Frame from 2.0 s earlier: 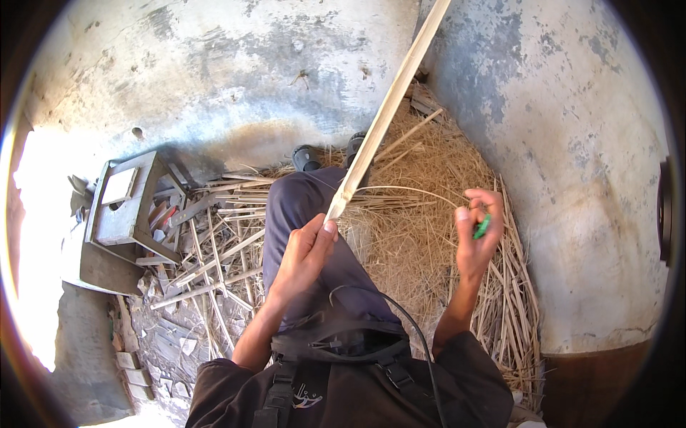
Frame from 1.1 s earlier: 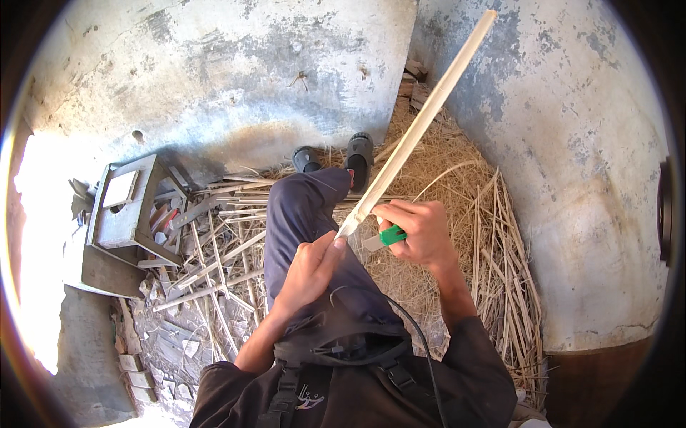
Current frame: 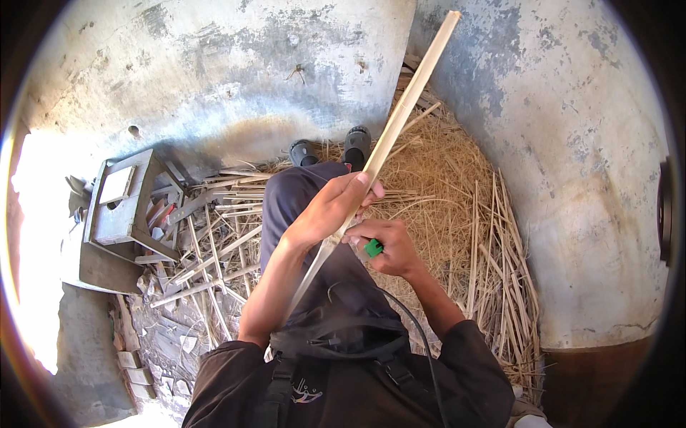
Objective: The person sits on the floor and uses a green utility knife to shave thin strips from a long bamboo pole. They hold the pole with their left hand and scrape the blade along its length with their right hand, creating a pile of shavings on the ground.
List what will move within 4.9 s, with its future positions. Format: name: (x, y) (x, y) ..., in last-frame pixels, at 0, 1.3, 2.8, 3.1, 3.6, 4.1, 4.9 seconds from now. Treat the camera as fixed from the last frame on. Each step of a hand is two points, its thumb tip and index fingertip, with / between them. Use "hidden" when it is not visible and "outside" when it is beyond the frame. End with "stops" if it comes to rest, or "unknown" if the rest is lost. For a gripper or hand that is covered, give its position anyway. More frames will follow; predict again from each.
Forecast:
long bamboo strip: (378, 156) (272, 84) (427, 178) (426, 146) (426, 129) (434, 119) (446, 138)
green utility knife: (372, 248) (437, 209) (406, 187) (402, 183) (413, 179) (411, 180) (440, 203)
left hand: (365, 174)/(376, 196) (264, 158)/(274, 164) (338, 198)/(339, 197) (343, 196)/(337, 205) (346, 198)/(341, 215) (350, 201)/(348, 223) (338, 222)/(340, 239)
right hand: (356, 242)/(347, 237) (410, 199)/(404, 188) (385, 184)/(368, 188) (380, 180)/(374, 182) (383, 178)/(374, 180) (386, 180)/(384, 187) (424, 210)/(443, 184)

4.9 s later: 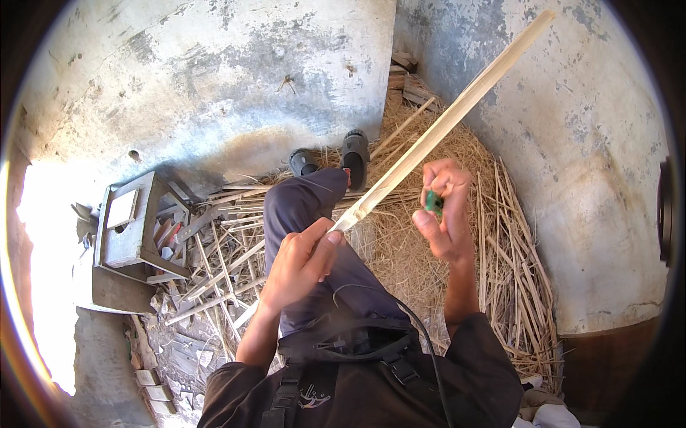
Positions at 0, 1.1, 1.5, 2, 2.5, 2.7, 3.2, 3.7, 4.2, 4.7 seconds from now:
long bamboo strip: (434, 135) (396, 119) (402, 129) (407, 130) (405, 129) (363, 135) (372, 118) (429, 137) (426, 127) (425, 126)
green utility knife: (432, 201) (375, 218) (381, 221) (387, 217) (384, 213) (482, 156) (397, 180) (427, 188) (395, 218) (380, 229)
left hand: (333, 230)/(337, 246) (338, 223)/(341, 250) (339, 227)/(337, 257) (342, 228)/(339, 257) (340, 225)/(335, 253) (308, 242)/(304, 268) (319, 226)/(333, 248) (339, 241)/(356, 254) stops
right hand: (416, 210)/(433, 182) (365, 227)/(370, 208) (368, 228)/(374, 212) (379, 224)/(389, 206) (374, 219)/(384, 202) (482, 156)/(473, 158) (394, 188)/(387, 187) (390, 192)/(389, 176) (381, 229)/(390, 212) (370, 239)/(380, 220)

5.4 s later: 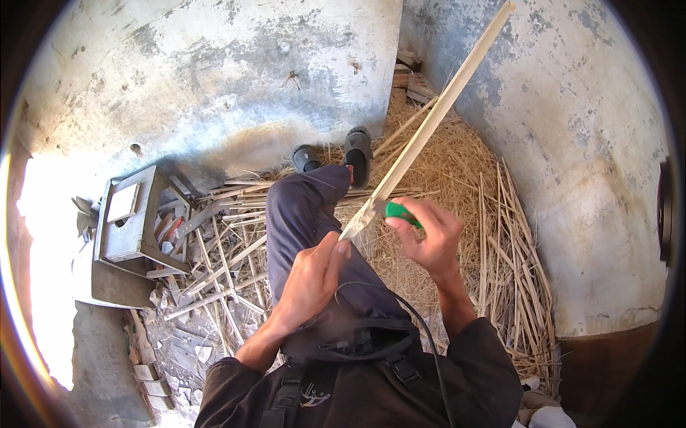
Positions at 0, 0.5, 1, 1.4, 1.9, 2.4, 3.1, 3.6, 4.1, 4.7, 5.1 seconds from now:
long bamboo strip: (427, 128) (430, 131) (443, 132) (445, 130) (445, 129) (442, 134) (438, 141) (416, 145) (428, 155) (430, 190) (424, 178)
green utility knife: (397, 211) (421, 205) (389, 233) (394, 231) (396, 228) (398, 228) (408, 217) (424, 206) (407, 212) (491, 163) (461, 183)
left hand: (342, 243)/(341, 257) (332, 242)/(347, 254) (345, 249)/(358, 249) (346, 252)/(362, 251) (342, 249)/(363, 252) unknown
right hand: (389, 216)/(401, 201) (408, 209)/(416, 196) (374, 243)/(385, 220) (379, 240)/(393, 218) (382, 236)/(397, 217) (385, 235)/(401, 215) (403, 217)/(416, 201) (410, 213)/(415, 200) (393, 217)/(405, 204) (486, 167)/(480, 166) (451, 183)/(445, 178)

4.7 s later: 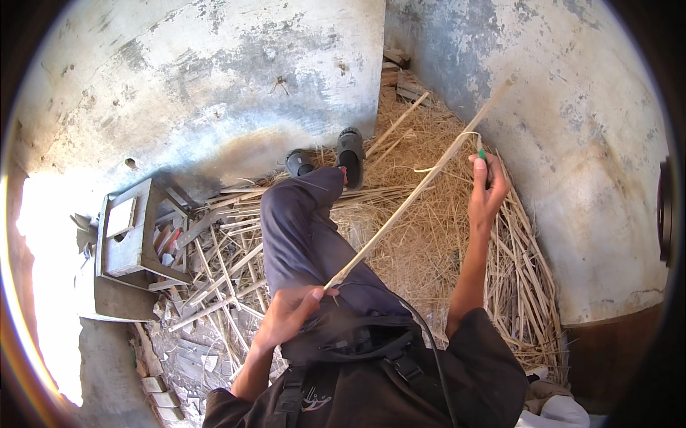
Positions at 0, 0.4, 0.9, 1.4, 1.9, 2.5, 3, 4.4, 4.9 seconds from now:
long bamboo strip: (421, 186) (414, 175) (426, 177) (417, 140) (423, 134) (415, 131) (415, 126) (418, 154) (431, 145)
green utility knife: (481, 155) (451, 177) (444, 187) (407, 221) (370, 244) (367, 241) (367, 236) (431, 190) (425, 199)
left hand: (319, 290)/(331, 292) (324, 272)/(328, 274) (339, 269)/(332, 255) (342, 256)/(338, 244) (349, 258)/(347, 242) (342, 263)/(337, 250) (330, 257)/(332, 246) (333, 273)/(328, 261) (348, 265)/(346, 250)
right hand: (476, 160)/(471, 159) (442, 178)/(436, 174) (417, 189)/(413, 169) (396, 227)/(399, 212) (357, 257)/(367, 232) (357, 252)/(367, 229) (359, 245)/(370, 225) (419, 192)/(427, 182) (409, 204)/(417, 189)

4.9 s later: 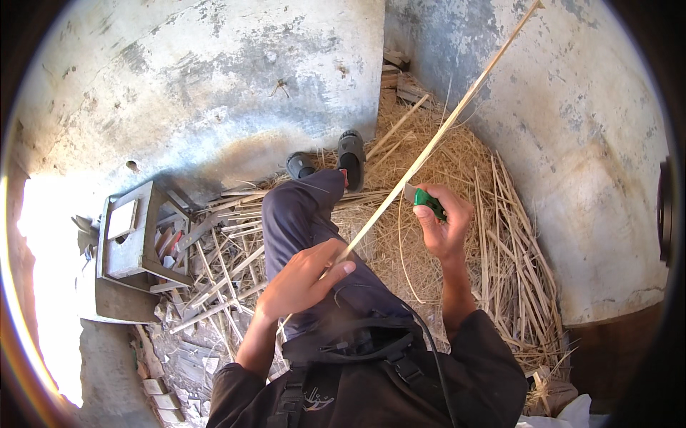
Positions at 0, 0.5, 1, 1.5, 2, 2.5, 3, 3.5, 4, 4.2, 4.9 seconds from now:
long bamboo strip: (431, 147) (439, 131) (447, 152) (424, 164) (411, 180) (395, 185) (371, 187) (399, 160) (410, 156) (416, 163) (421, 163)
green utility knife: (426, 200) (417, 208) (423, 210) (434, 195) (465, 158) (476, 126) (498, 129) (442, 187) (392, 227) (410, 206) (436, 191)
left hand: (350, 267)/(347, 252) (362, 232)/(372, 216) (363, 252)/(366, 230) (343, 267)/(349, 248) (334, 279)/(339, 262) (323, 282)/(331, 269) (309, 285)/(313, 273) (328, 263)/(334, 255) (335, 264)/(349, 257) (341, 266)/(346, 256) (349, 278)/(337, 242)
right hand: (410, 205)/(418, 191) (402, 214)/(411, 196) (407, 213)/(418, 196) (425, 198)/(432, 181) (456, 156)/(459, 147) (469, 121)/(469, 118) (488, 124)/(495, 125) (433, 192)/(428, 176) (370, 238)/(379, 218) (387, 217)/(390, 208) (409, 191)/(407, 197)

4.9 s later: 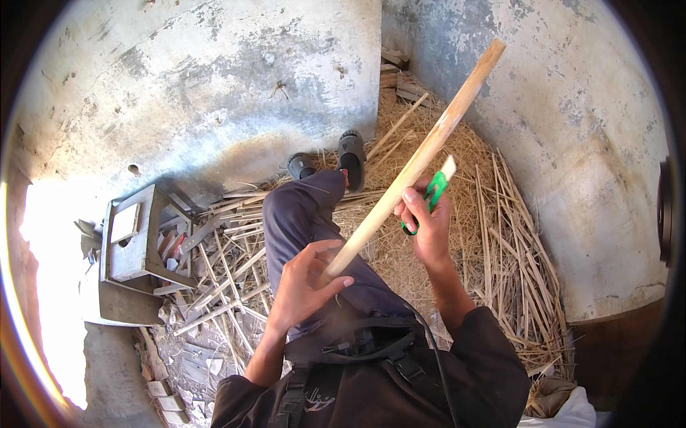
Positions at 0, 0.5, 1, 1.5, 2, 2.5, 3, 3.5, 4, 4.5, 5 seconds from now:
long bamboo strip: (418, 162) (437, 158) (414, 129) (414, 129) (414, 127) (403, 131) (400, 136) (393, 159) (388, 177) (388, 180) (372, 165)
green utility knife: (434, 189) (455, 176) (369, 241) (369, 241) (371, 236) (387, 216) (409, 184) (439, 145) (465, 110) (472, 103) (493, 121)
left hand: (349, 277)/(336, 242) (335, 264)/(326, 260) (331, 258)/(326, 263) (337, 261)/(332, 266) (339, 260)/(330, 261) (332, 263)/(324, 265) (328, 270)/(319, 273) (328, 282)/(317, 285) (322, 290)/(313, 293) (320, 288)/(310, 291) (309, 277)/(301, 279)
right hand: (407, 189)/(406, 195) (450, 172)/(431, 160) (357, 253)/(367, 229) (358, 253)/(368, 228) (362, 246)/(376, 224) (378, 221)/(389, 205) (402, 186)/(407, 174) (431, 145)/(430, 138) (456, 103)/(456, 103) (466, 95)/(466, 97) (485, 113)/(489, 116)

